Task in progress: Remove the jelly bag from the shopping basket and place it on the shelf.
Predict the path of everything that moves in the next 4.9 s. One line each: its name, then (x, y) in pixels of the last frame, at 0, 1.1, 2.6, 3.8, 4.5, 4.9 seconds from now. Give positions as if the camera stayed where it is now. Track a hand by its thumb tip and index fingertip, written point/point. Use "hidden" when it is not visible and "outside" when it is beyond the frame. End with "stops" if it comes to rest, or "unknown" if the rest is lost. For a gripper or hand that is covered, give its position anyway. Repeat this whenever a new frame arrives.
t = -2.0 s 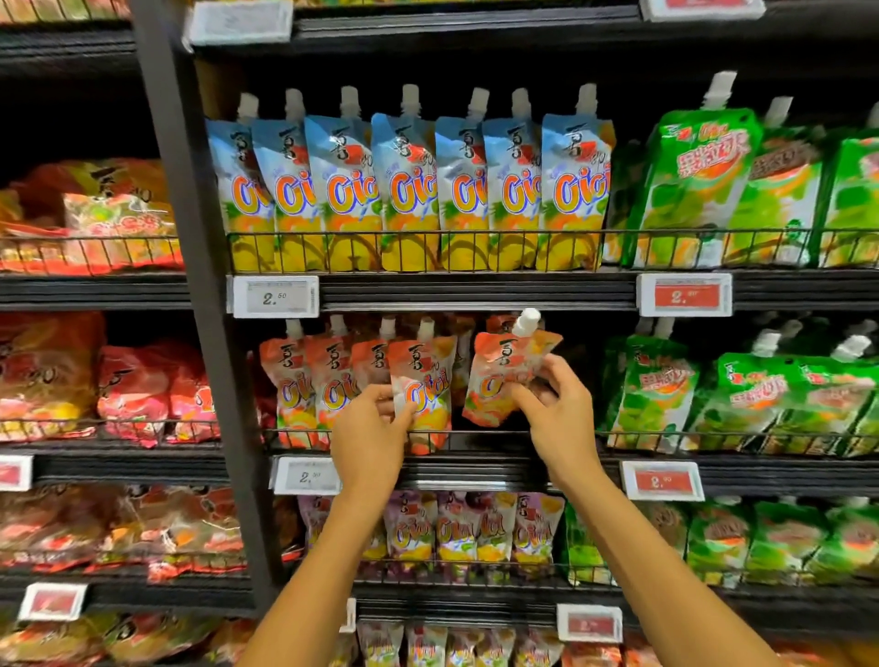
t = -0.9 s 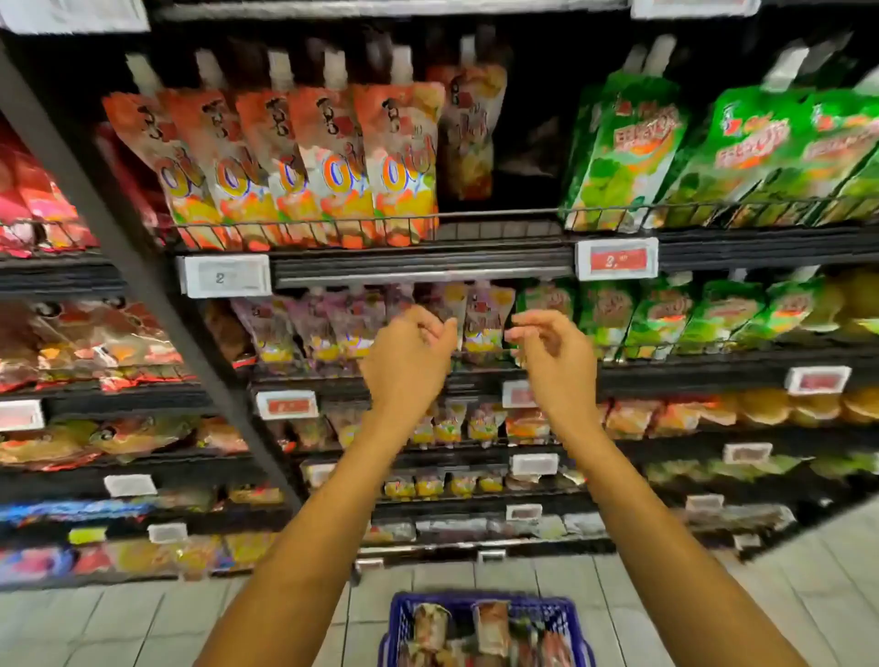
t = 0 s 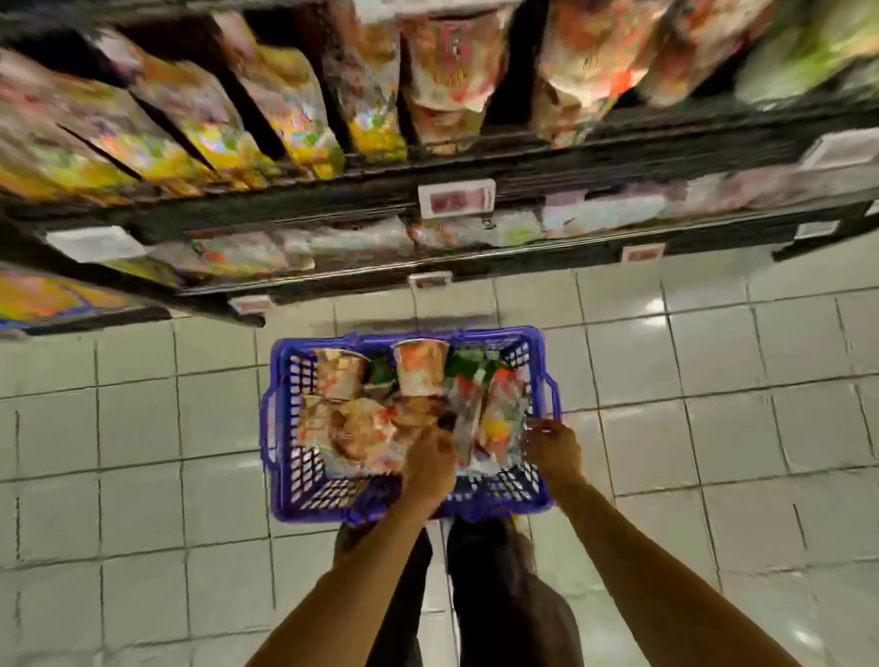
orange spouted jelly pouch: (466, 413) (396, 363) hidden hidden hidden hidden
orange spouted jelly pouch: (500, 411) (512, 356) hidden hidden hidden hidden
left hand: (445, 446)/(453, 460) (395, 365)/(392, 358) unknown
right hand: (530, 435)/(528, 429) (501, 381)/(490, 370) unknown

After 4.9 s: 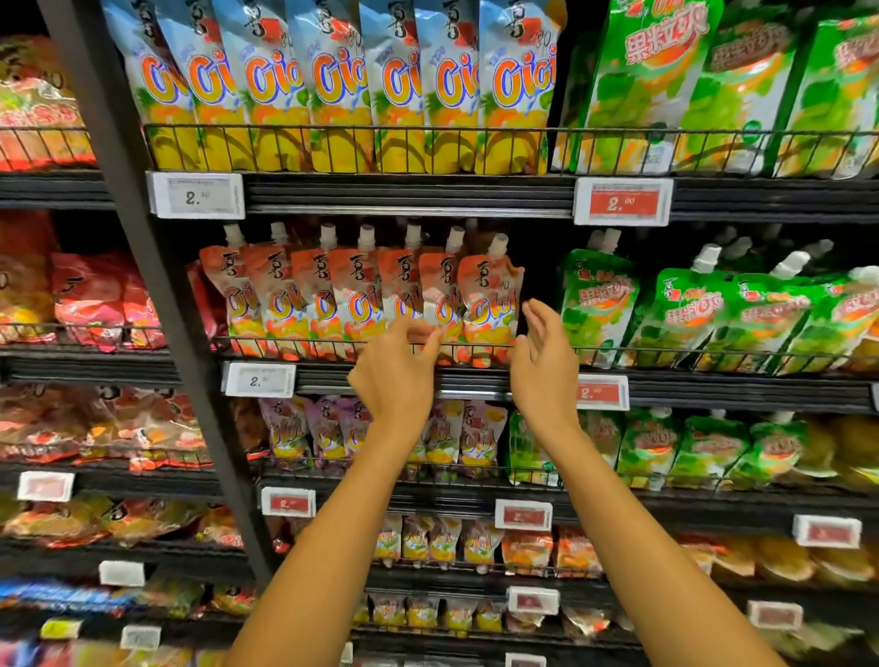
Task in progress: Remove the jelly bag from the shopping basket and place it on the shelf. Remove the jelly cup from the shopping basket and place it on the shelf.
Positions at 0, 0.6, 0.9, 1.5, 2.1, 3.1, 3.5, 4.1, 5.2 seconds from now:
left hand: (438, 322)/(427, 328) (439, 452)/(438, 458) (421, 653)/outside outside outside outside outside outside outside
right hand: (523, 337)/(531, 300) (561, 483)/(545, 468) outside outside outside unknown

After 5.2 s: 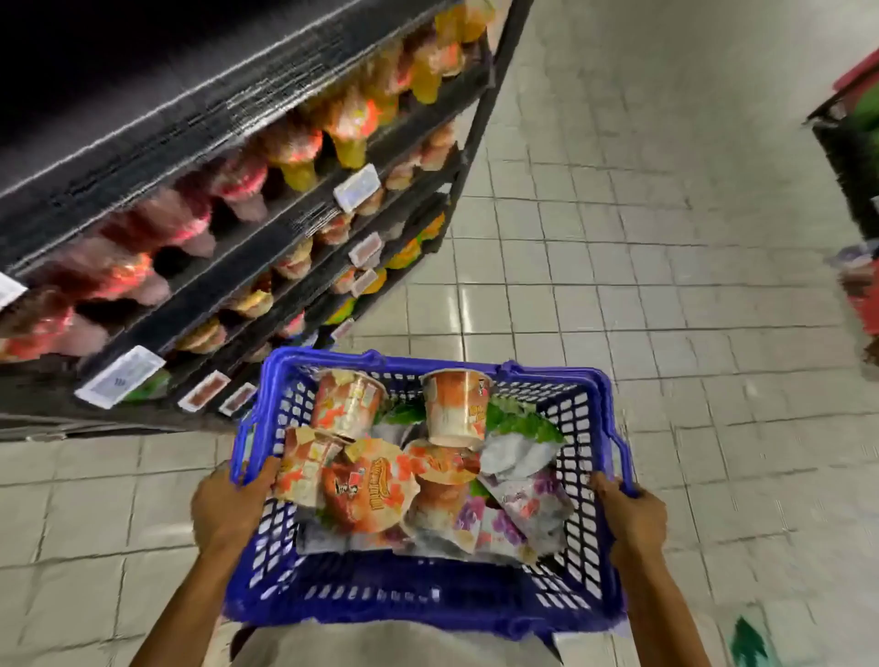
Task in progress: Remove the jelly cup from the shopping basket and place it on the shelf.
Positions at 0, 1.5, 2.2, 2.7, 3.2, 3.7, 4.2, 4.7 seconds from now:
blue shopping basket: (431, 488) (408, 387) stops
orange jelly cup: (369, 485) (369, 485) (389, 381) (413, 316) outside hidden hidden hidden
orange jelly cup: (456, 406) (456, 406) (384, 354) (435, 295) outside hidden hidden hidden
left hand: (274, 461)/(265, 477) (357, 455)/(356, 468) (416, 426)/(382, 408) (385, 377)/(364, 384) (365, 142)/(241, 171) unknown
right hand: (591, 476)/(600, 495) (458, 350)/(465, 349) (387, 379)/(391, 370) (422, 339)/(417, 328) (476, 50)/(401, 27) unknown

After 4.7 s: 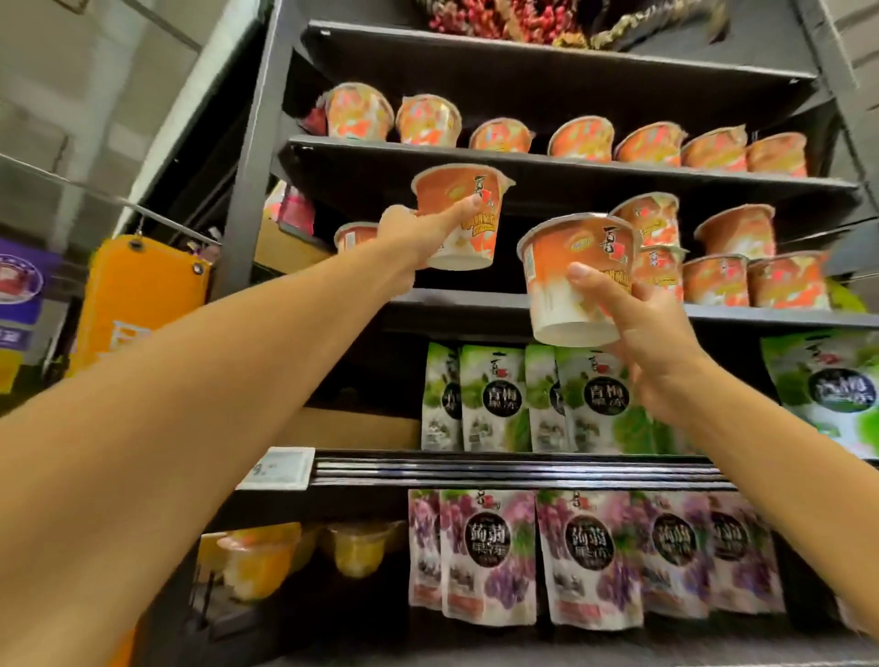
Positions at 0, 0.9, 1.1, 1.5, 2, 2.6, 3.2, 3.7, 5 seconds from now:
orange jelly cup: (460, 216) (455, 257) (456, 256) (478, 256) stops
orange jelly cup: (578, 279) (537, 250) (528, 257) stops
left hand: (484, 191)/(443, 219) (442, 256)/(419, 273) (436, 275)/(427, 282) (432, 286)/(429, 295) (443, 322)/(432, 291) outside unknown
right hand: (572, 268)/(575, 270) (510, 242)/(563, 243) (500, 258)/(560, 252) (501, 260)/(543, 278) (563, 293)/(576, 281) outside unknown

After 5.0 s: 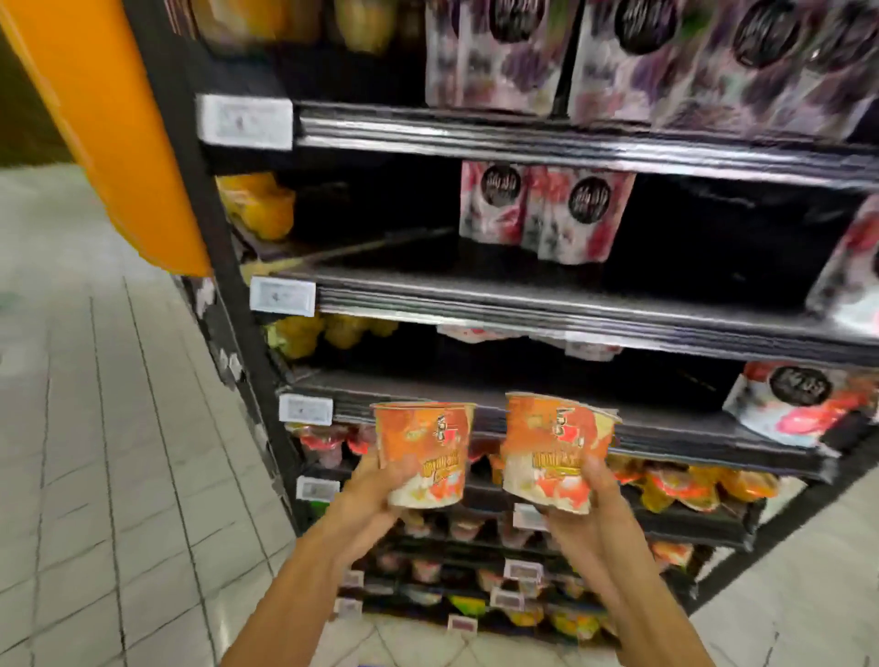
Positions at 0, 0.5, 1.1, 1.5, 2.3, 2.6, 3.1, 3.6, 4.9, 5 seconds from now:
orange jelly cup: (424, 452) (468, 62) hidden hidden hidden hidden hidden hidden hidden hidden
orange jelly cup: (556, 451) (735, 74) outside hidden hidden outside outside outside outside outside
left hand: (420, 470)/(427, 432) (455, 28)/(483, 66) unknown
right hand: (570, 456)/(535, 433) (753, 55)/(662, 68) unknown

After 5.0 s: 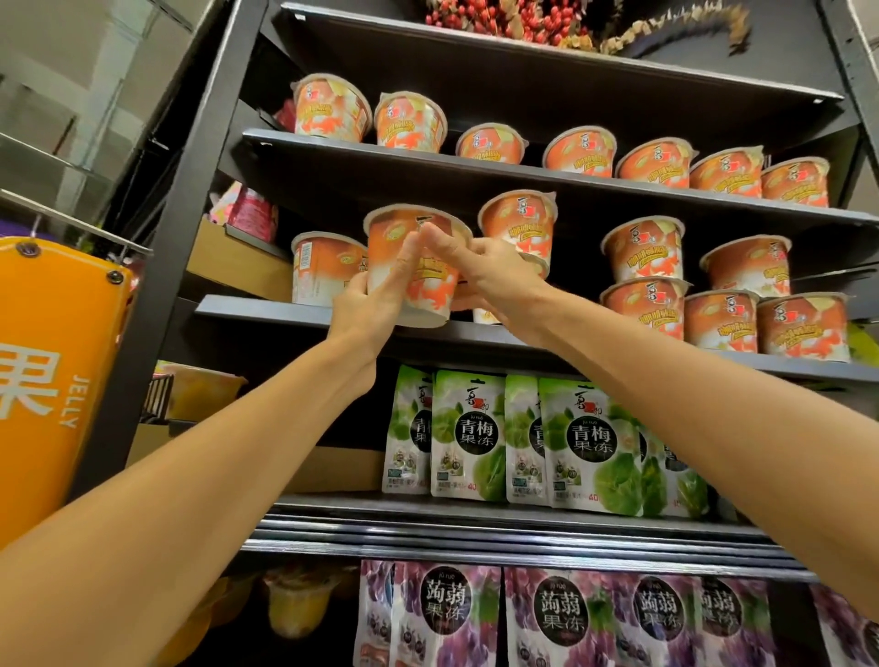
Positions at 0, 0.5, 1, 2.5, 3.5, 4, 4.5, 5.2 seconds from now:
orange jelly cup: (415, 264) (461, 170) (440, 184) (425, 221) hidden hidden hidden hidden
left hand: (426, 229)/(412, 262) (379, 279)/(394, 283) (392, 307)/(395, 278) (424, 426)/(446, 400) unknown
right hand: (419, 233)/(431, 258) (438, 131)/(493, 154) (422, 145)/(478, 161) (464, 395)/(464, 383) unknown

